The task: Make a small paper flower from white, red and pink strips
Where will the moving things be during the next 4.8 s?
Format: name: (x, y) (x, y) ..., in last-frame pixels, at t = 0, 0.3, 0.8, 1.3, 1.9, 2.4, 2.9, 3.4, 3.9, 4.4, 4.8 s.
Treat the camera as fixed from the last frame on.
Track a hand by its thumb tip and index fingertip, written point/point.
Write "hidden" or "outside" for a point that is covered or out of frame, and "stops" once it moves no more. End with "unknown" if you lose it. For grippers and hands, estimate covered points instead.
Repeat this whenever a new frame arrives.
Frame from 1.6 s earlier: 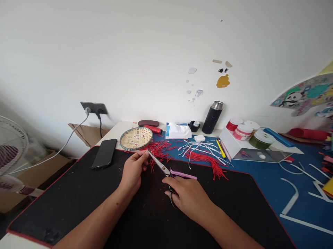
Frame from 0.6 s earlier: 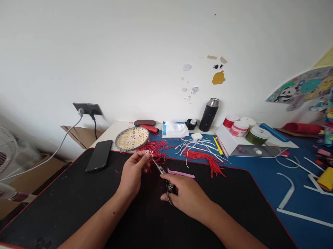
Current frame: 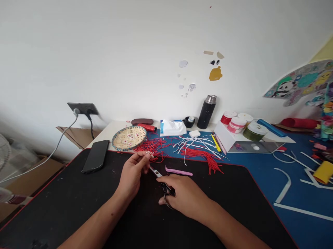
black-handled scissors: (162, 180) (162, 181) (161, 183) (161, 184) (161, 187) (160, 186) (160, 186) (161, 193) (162, 199) stops
small white and red paper flower: (150, 154) (151, 155) (153, 157) (155, 156) (158, 159) (158, 158) (158, 158) (159, 159) (161, 162) (167, 170) (168, 171)
left hand: (152, 154)/(150, 155) (153, 155)/(151, 156) (154, 156)/(152, 156) (156, 157)/(152, 157) (160, 160)/(156, 161) (160, 160)/(157, 161) (159, 160)/(156, 161) (160, 162)/(157, 163) (164, 165)/(161, 165) (170, 173)/(168, 166) (170, 175)/(169, 169)
right hand: (159, 202)/(155, 180) (160, 206)/(155, 184) (160, 207)/(155, 186) (158, 206)/(156, 187) (158, 209)/(153, 188) (160, 213)/(153, 192) (161, 210)/(154, 196) (162, 209)/(155, 200) (168, 171)/(165, 168) (169, 168)/(168, 174) (171, 166)/(169, 169)

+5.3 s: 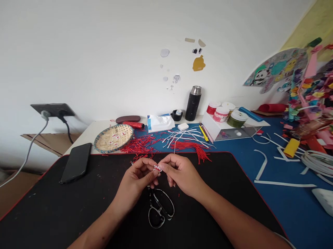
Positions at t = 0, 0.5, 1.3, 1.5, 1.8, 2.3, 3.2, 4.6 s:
small white and red paper flower: (158, 168) (157, 169) (157, 167) (157, 167) (156, 166) (157, 169) (156, 167) (150, 162)
left hand: (160, 171)/(157, 167) (161, 171)/(156, 166) (159, 169)/(156, 166) (159, 168)/(155, 165) (159, 168)/(155, 165) (156, 165)/(156, 168) (155, 164)/(155, 168) (152, 161)/(151, 161)

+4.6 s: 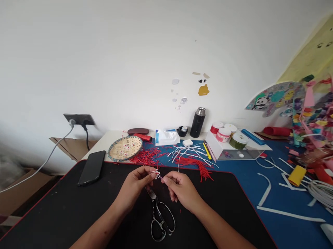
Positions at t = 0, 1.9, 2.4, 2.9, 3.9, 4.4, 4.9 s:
white paper strip: hidden hidden hidden hidden (175, 156) (160, 177) (170, 173)
right hand: (162, 176)/(162, 183) (161, 186)/(159, 188) (160, 187)/(159, 191) (159, 190)/(157, 193) (156, 193)/(154, 196) (161, 176)/(159, 187) (169, 170)/(164, 178)

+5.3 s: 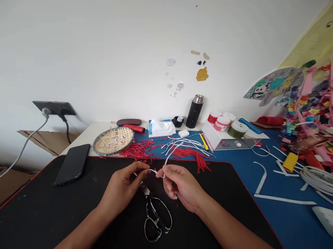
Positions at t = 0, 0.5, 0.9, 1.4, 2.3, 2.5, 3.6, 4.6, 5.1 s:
white paper strip: (163, 167) (158, 178) (152, 178) (149, 179) (150, 181) (150, 181) (147, 178) (148, 175) (150, 176)
left hand: (148, 172)/(150, 172) (145, 173)/(151, 166) (146, 166)/(142, 154) (149, 171)/(155, 167) (151, 172)/(155, 174) (152, 172)/(155, 174) (150, 176)/(150, 179) (144, 166)/(147, 167) (147, 168)/(147, 170)
right hand: (163, 165)/(157, 178) (156, 172)/(155, 178) (152, 178)/(155, 185) (150, 182)/(153, 189) (150, 181)/(149, 192) (150, 180)/(148, 191) (151, 180)/(150, 193) (152, 179)/(151, 187) (154, 178)/(155, 187)

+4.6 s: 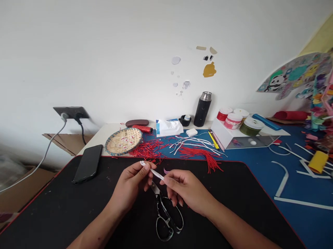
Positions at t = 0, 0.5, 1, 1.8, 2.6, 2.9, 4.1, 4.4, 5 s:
left hand: (153, 165)/(156, 166) (156, 167)/(157, 169) (157, 166)/(155, 172) (155, 169)/(152, 173) (152, 165)/(151, 168) (152, 165)/(148, 169) (151, 165)/(146, 172) (147, 160)/(141, 170) (150, 167)/(148, 172)

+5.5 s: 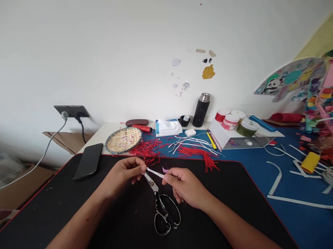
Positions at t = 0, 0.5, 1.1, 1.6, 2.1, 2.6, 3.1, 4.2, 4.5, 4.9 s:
left hand: (150, 167)/(144, 171) (149, 167)/(144, 170) (150, 169)/(151, 171) (150, 171)/(149, 172) (150, 169)/(146, 175) (149, 169)/(141, 177) (146, 165)/(142, 173) (149, 169)/(142, 174) (148, 170)/(138, 178) (146, 172)/(143, 175)

